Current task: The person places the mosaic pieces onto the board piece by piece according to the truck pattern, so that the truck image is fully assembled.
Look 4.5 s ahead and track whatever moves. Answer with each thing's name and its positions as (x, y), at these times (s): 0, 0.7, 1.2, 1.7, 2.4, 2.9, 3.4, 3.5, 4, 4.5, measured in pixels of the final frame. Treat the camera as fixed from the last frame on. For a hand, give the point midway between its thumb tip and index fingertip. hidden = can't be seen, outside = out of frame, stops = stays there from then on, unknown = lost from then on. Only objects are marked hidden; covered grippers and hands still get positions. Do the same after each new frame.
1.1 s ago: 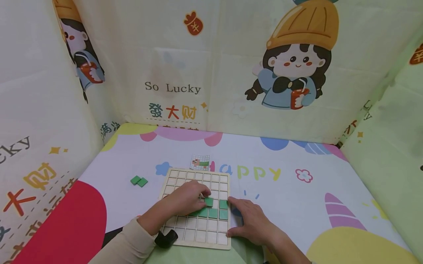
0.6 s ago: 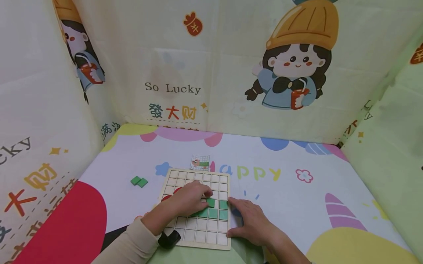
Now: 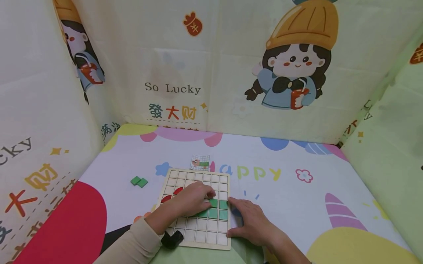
left hand: (213, 203) (214, 204) (213, 204) (212, 201) (178, 187) (155, 185) (141, 186) (140, 185) (137, 185) (136, 187)

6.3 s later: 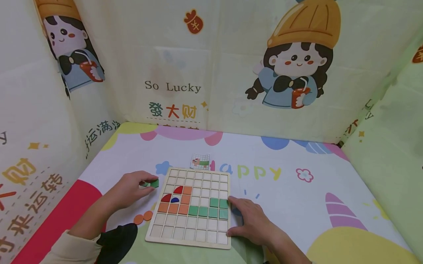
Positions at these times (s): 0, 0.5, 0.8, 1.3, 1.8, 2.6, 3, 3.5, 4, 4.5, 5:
green square tile: (154, 183) (165, 184) (170, 187) (182, 190) (192, 194) (200, 198) (203, 200) stops
left hand: (154, 187) (164, 188) (169, 188) (181, 191) (192, 195) (203, 199) (205, 200) stops

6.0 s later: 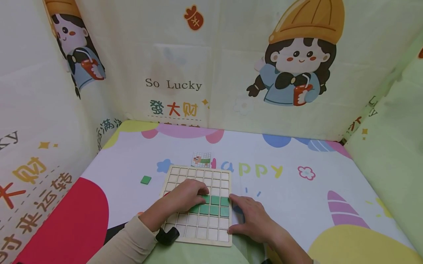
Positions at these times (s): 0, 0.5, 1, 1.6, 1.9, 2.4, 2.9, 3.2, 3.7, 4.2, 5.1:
left hand: (207, 201) (207, 201) (206, 201) (206, 201) (206, 201) (203, 194) (177, 186) (159, 181) (145, 179) (142, 182) (142, 184)

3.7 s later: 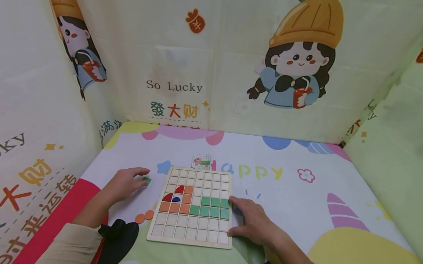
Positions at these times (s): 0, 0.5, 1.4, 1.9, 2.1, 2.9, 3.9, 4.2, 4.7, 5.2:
green square tile: (146, 180) (146, 182) (147, 183) (147, 183) (147, 183) (147, 186) (166, 190) (176, 192) (189, 196) (194, 198)
left hand: (147, 180) (144, 184) (144, 185) (144, 186) (144, 187) (144, 189) (165, 193) (174, 196) (188, 197) (193, 199)

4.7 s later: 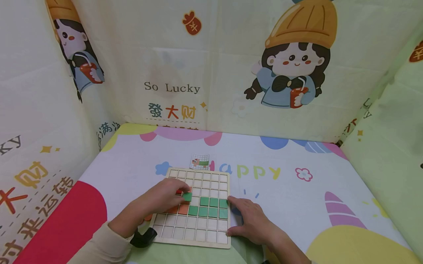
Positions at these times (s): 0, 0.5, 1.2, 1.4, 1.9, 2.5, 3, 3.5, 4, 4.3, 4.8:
left hand: (186, 198) (192, 199) stops

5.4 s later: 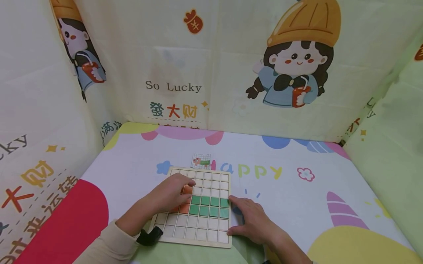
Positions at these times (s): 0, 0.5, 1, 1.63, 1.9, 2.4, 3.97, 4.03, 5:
orange round piece: hidden (150, 215) (150, 215) (150, 215) (150, 215) (150, 214) (169, 215) (169, 215) (172, 219)
left hand: (192, 193) (176, 195) (160, 205) (152, 214) (152, 216) (153, 217) (170, 219) (171, 219) (174, 221)

